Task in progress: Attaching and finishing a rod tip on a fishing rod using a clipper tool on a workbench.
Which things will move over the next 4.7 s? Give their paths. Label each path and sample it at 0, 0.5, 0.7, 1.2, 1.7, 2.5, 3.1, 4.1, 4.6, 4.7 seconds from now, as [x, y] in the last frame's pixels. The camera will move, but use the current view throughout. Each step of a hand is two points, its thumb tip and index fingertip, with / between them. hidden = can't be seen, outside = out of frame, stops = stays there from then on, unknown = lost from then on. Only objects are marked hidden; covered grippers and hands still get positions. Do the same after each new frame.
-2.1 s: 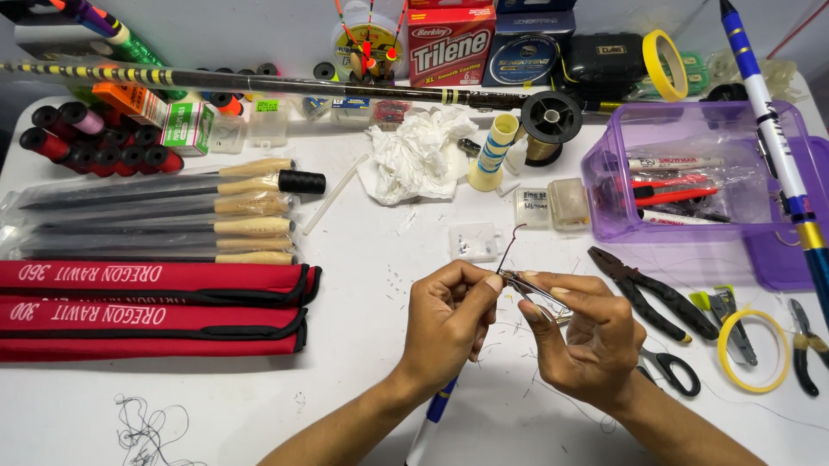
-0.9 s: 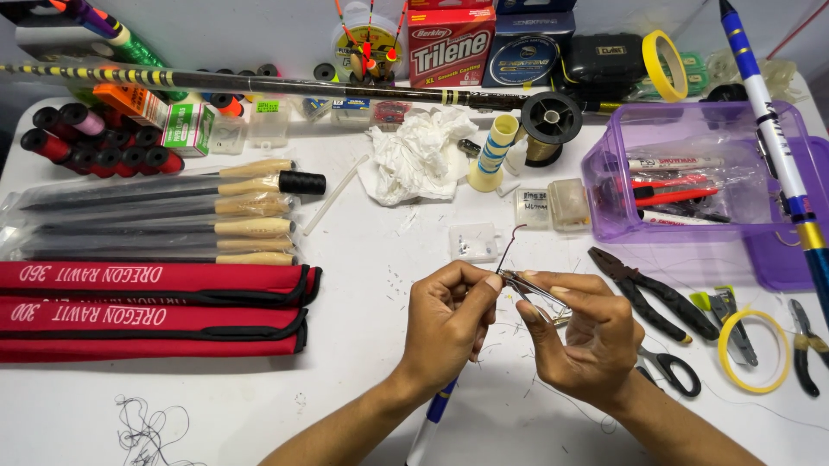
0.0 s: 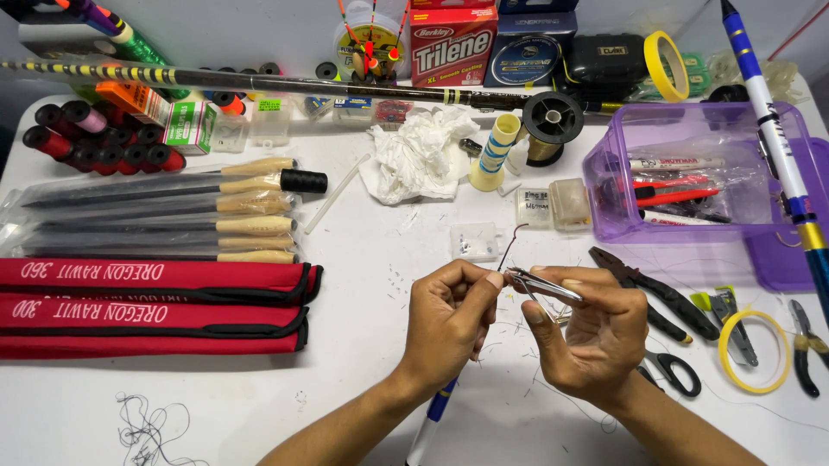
blue and white telescopic fishing rod: [447, 387] [447, 387] [447, 387] [447, 387] [447, 387] [447, 387] [447, 387] [441, 381] [422, 363] [411, 358]
silver nail clipper: [543, 286] [543, 288] [543, 287] [539, 287] [537, 289] [537, 289] [545, 285] [587, 276] [591, 276] [569, 289]
left hand: [499, 274]/[501, 295] [498, 274]/[493, 302] [499, 273]/[498, 297] [498, 274]/[493, 302] [497, 274]/[492, 302] [497, 274]/[491, 304] [495, 275]/[506, 291] [481, 276]/[502, 272] [452, 256]/[469, 241] [436, 251]/[453, 235]
right hand: [532, 308]/[580, 293] [531, 310]/[578, 294] [529, 310]/[577, 294] [527, 307]/[569, 294] [525, 307]/[563, 295] [525, 306]/[563, 294] [534, 306]/[579, 291] [573, 296]/[625, 271] [593, 280]/[594, 290] [565, 291]/[567, 297]

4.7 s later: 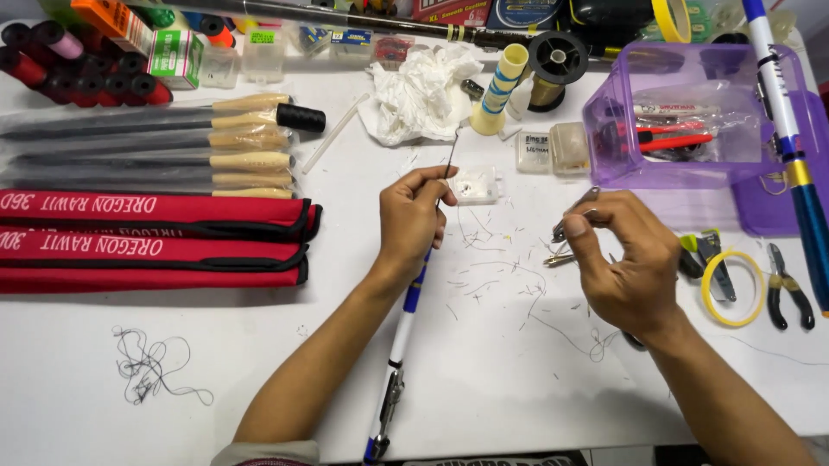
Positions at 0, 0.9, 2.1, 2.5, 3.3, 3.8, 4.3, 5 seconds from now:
blue and white telescopic fishing rod: [414, 293] [368, 284] [365, 279] [366, 278] [366, 277] [366, 278] [378, 278] [432, 288]
silver nail clipper: [575, 215] [426, 218] [417, 221] [416, 222] [414, 227] [415, 228] [444, 214] [546, 216]
left hand: [441, 186]/[457, 172] [388, 171]/[395, 158] [388, 168]/[395, 155] [387, 168]/[394, 155] [387, 168]/[394, 155] [388, 168]/[395, 154] [386, 160]/[407, 161] [458, 183]/[470, 178]
right hand: [571, 216]/[572, 224] [424, 225]/[435, 207] [417, 230]/[428, 216] [416, 232]/[427, 218] [411, 239]/[419, 222] [413, 235]/[422, 223] [448, 222]/[457, 209] [549, 219]/[560, 211]

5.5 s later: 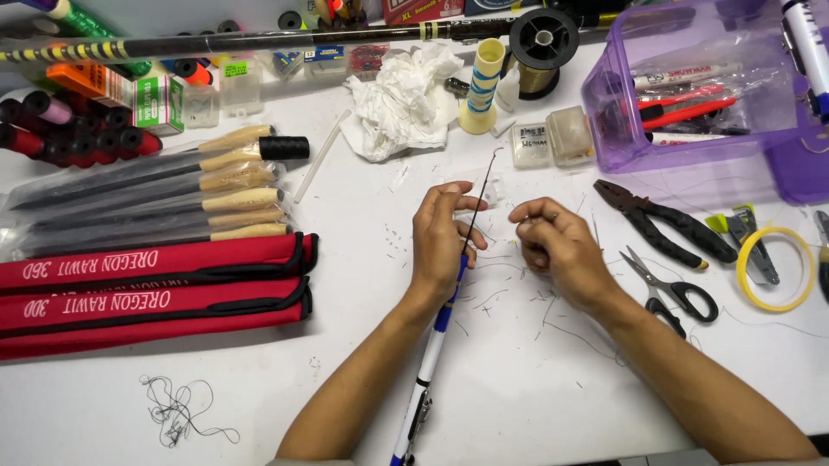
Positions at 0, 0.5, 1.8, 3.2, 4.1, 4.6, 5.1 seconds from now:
blue and white telescopic fishing rod: [444, 313] [452, 312] [436, 332] [412, 335] stops
left hand: [454, 189]/[471, 190] [452, 192]/[474, 196] [468, 224]/[473, 215] [434, 224]/[442, 210] stops
right hand: [525, 223]/[511, 217] [506, 158]/[506, 159] [470, 208]/[473, 208] [544, 236]/[554, 213] [541, 230]/[555, 209] stops

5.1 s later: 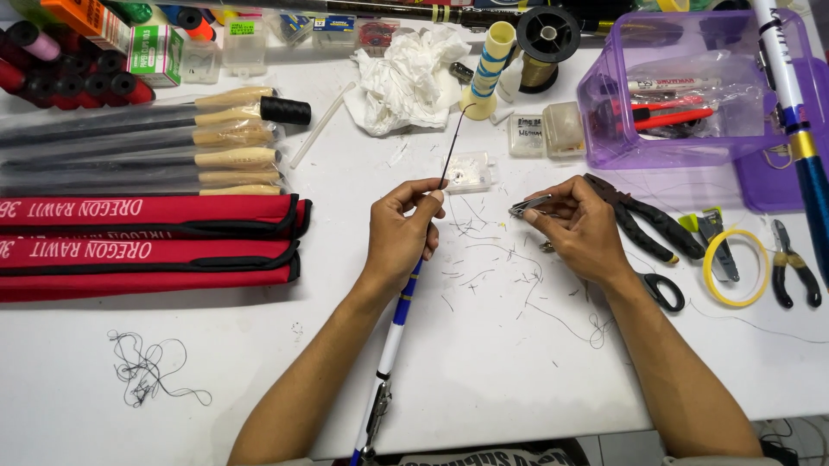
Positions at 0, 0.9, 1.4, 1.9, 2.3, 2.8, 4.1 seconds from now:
blue and white telescopic fishing rod: [404, 303] [401, 302] [399, 299] [397, 299] [398, 298] [405, 302] [423, 308]
silver nail clipper: [530, 206] [525, 190] [476, 177] [478, 178] [478, 178] [499, 177] [505, 193]
left hand: [436, 196]/[446, 184] [430, 194]/[440, 183] [426, 191]/[436, 181] [421, 192]/[435, 181] [422, 192]/[436, 180] [435, 195]/[449, 179] [467, 200]/[475, 192]
right hand: [528, 215]/[542, 197] [521, 197]/[536, 185] [473, 183]/[483, 173] [474, 184]/[483, 173] [473, 184]/[482, 174] [496, 187]/[510, 172] [499, 202]/[519, 187]

